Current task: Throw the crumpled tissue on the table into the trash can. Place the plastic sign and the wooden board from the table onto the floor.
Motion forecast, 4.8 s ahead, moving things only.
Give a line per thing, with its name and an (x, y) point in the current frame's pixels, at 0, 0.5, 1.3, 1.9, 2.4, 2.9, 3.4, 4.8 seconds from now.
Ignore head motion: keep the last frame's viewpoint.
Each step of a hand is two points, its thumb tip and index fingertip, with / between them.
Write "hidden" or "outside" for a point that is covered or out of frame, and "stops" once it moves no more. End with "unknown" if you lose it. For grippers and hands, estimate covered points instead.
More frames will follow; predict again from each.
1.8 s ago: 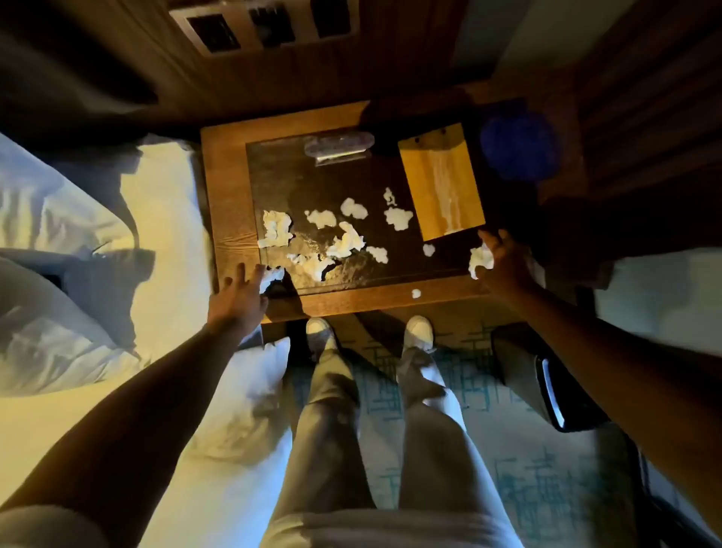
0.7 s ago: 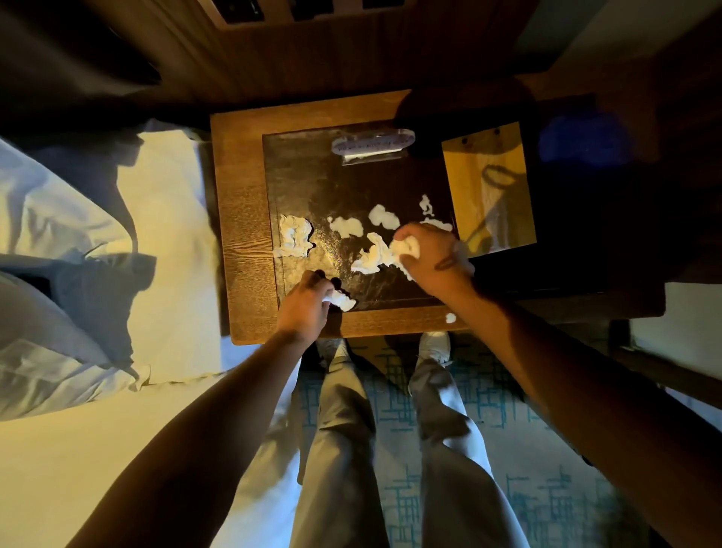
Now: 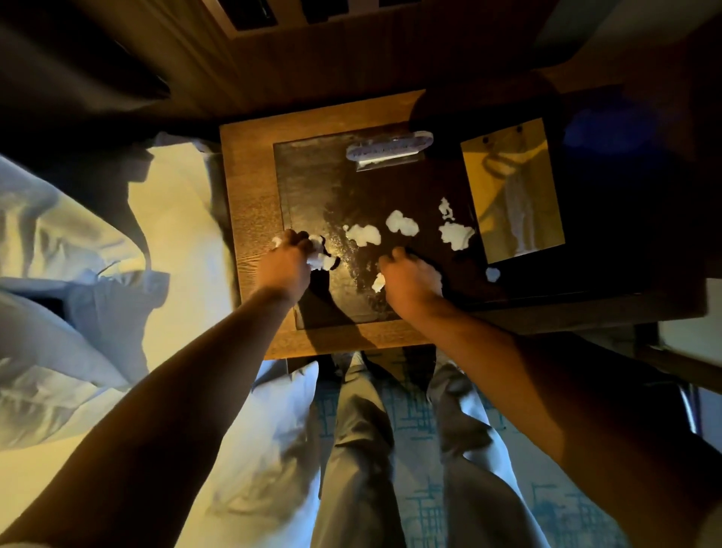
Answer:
crumpled white tissue wad: (315, 253) (342, 257) (564, 280) outside (721, 449) (649, 418) (643, 412) hidden
crumpled white tissue wad: (380, 281) (450, 287) (693, 385) outside (706, 517) (654, 438) (646, 428) hidden
left hand: (304, 266)/(317, 245) (337, 263)/(337, 247) (558, 264)/(562, 267) (719, 429)/outside (714, 450)/outside (644, 416)/(650, 409) (638, 419)/(652, 407) (389, 197)/(382, 162)
right hand: (396, 285)/(389, 263) (451, 277)/(441, 264) (689, 385)/(701, 372) outside (715, 528)/(705, 504) (656, 439)/(655, 436) (642, 432)/(658, 422) (566, 235)/(582, 207)

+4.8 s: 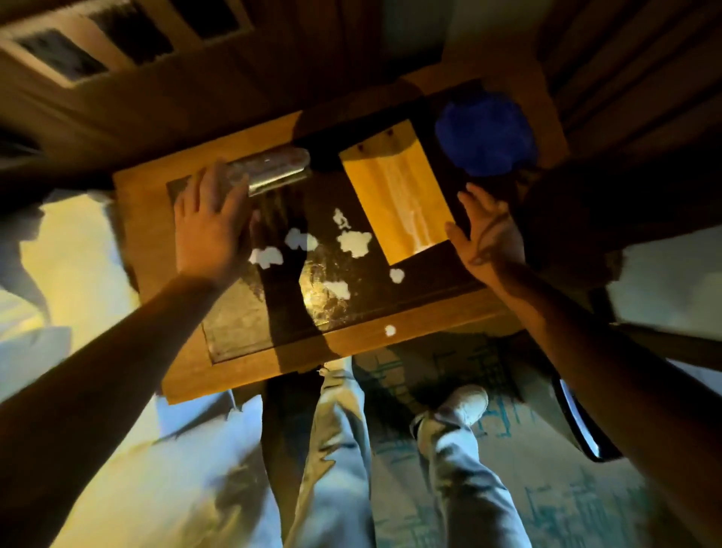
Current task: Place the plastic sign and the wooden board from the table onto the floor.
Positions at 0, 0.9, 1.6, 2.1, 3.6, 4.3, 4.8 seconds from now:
clear plastic no-smoking sign: (269, 171) (273, 168) (313, 131) (511, 159) outside outside (615, 536)
yellow wooden clipboard: (397, 192) (391, 194) (461, 182) (692, 288) outside outside (552, 521)
left hand: (254, 212)/(243, 180) (240, 169)/(242, 156) (280, 126)/(278, 123) (495, 165)/(500, 158) outside outside outside/(631, 546)
right hand: (449, 223)/(462, 194) (438, 199)/(429, 200) (507, 211)/(499, 208) outside outside outside (536, 537)/(534, 531)

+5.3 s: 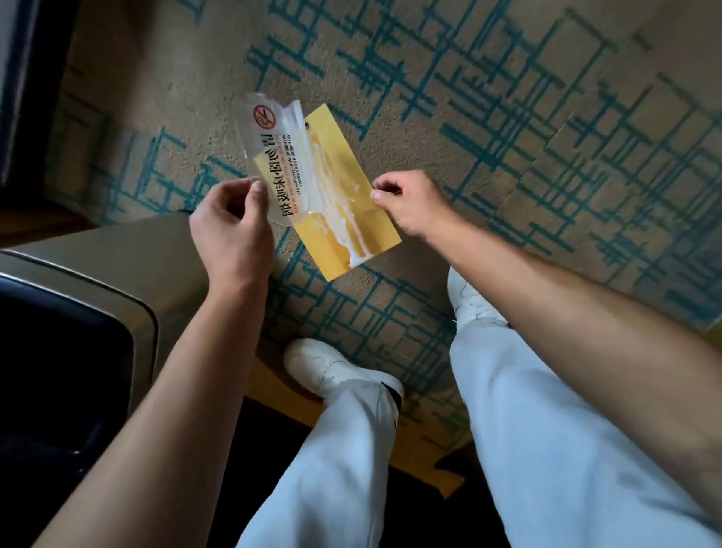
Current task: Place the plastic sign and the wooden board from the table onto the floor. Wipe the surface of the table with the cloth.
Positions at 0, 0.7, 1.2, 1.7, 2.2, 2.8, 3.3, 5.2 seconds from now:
clear plastic no-smoking sign: (279, 160) (272, 176) (278, 181) stops
yellow wooden clipboard: (332, 194) (354, 152) (347, 158) (363, 163) stops
left hand: (255, 182)/(260, 185) (259, 189)/(259, 194) (271, 196)/(267, 201) (302, 205)/(257, 174) outside outside outside outside
right hand: (374, 194)/(371, 191) (395, 156)/(391, 153) (391, 163)/(392, 159) (419, 146)/(414, 128) unknown

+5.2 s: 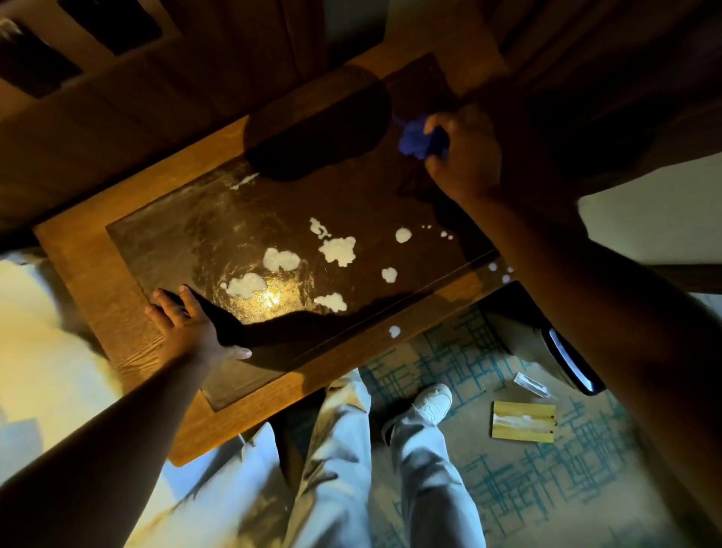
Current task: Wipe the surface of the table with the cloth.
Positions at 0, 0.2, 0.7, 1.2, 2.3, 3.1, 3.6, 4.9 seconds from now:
blue cloth: (425, 138) (488, 170) (497, 249) (488, 259) (402, 274) (424, 290) (411, 277) (383, 250)
left hand: (236, 343)/(174, 289) (251, 360)/(180, 307) (278, 367)/(211, 321) (278, 366)/(214, 324) stops
right hand: (434, 157)/(430, 131) (489, 183)/(496, 147) (513, 246)/(518, 234) (466, 283)/(488, 257) (398, 308)/(393, 276) (429, 304)/(427, 290) (402, 310)/(409, 276) (373, 282)/(379, 241)

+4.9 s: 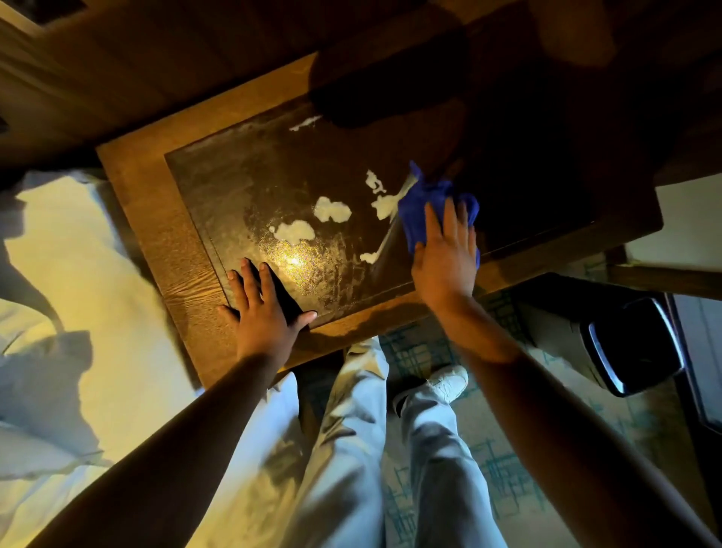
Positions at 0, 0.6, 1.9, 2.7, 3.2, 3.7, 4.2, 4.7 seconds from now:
blue cloth: (435, 215) (399, 283) (437, 206) (408, 256) (430, 183) (377, 273) (426, 180) (402, 257)
left hand: (316, 312)/(260, 267) (318, 311)/(261, 267) (318, 309)/(258, 265) (318, 309)/(260, 265) (318, 314)/(260, 273) (319, 309)/(261, 266) (317, 310)/(264, 268) (296, 327)/(248, 288)
right hand: (422, 245)/(435, 203) (390, 323)/(395, 283) (427, 244)/(437, 202) (411, 288)/(405, 260) (418, 211)/(425, 174) (368, 307)/(369, 271) (409, 214)/(420, 174) (404, 294)/(400, 256)

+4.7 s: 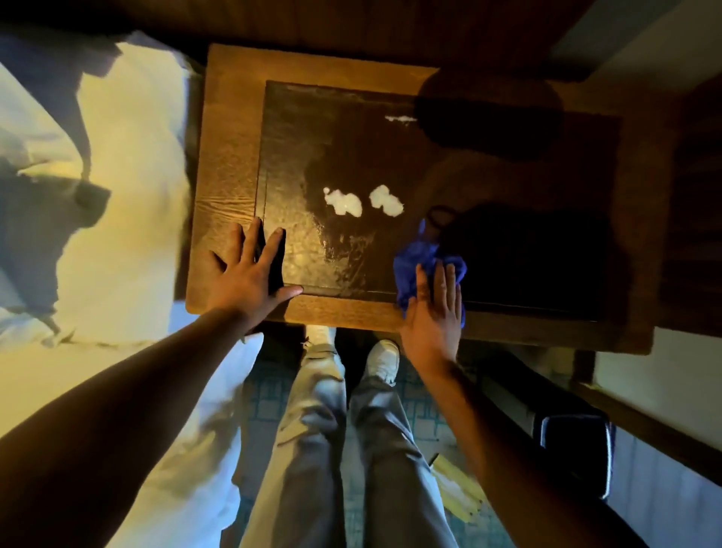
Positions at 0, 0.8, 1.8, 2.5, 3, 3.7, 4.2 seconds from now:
blue cloth: (426, 271) (389, 252) (400, 241) (393, 243) (372, 243) (401, 255) (502, 273)
right hand: (412, 304)/(424, 270) (381, 287)/(383, 253) (395, 274)/(399, 238) (395, 278)/(388, 243) (356, 279)/(369, 249) (375, 283)/(394, 257) (481, 298)/(503, 276)

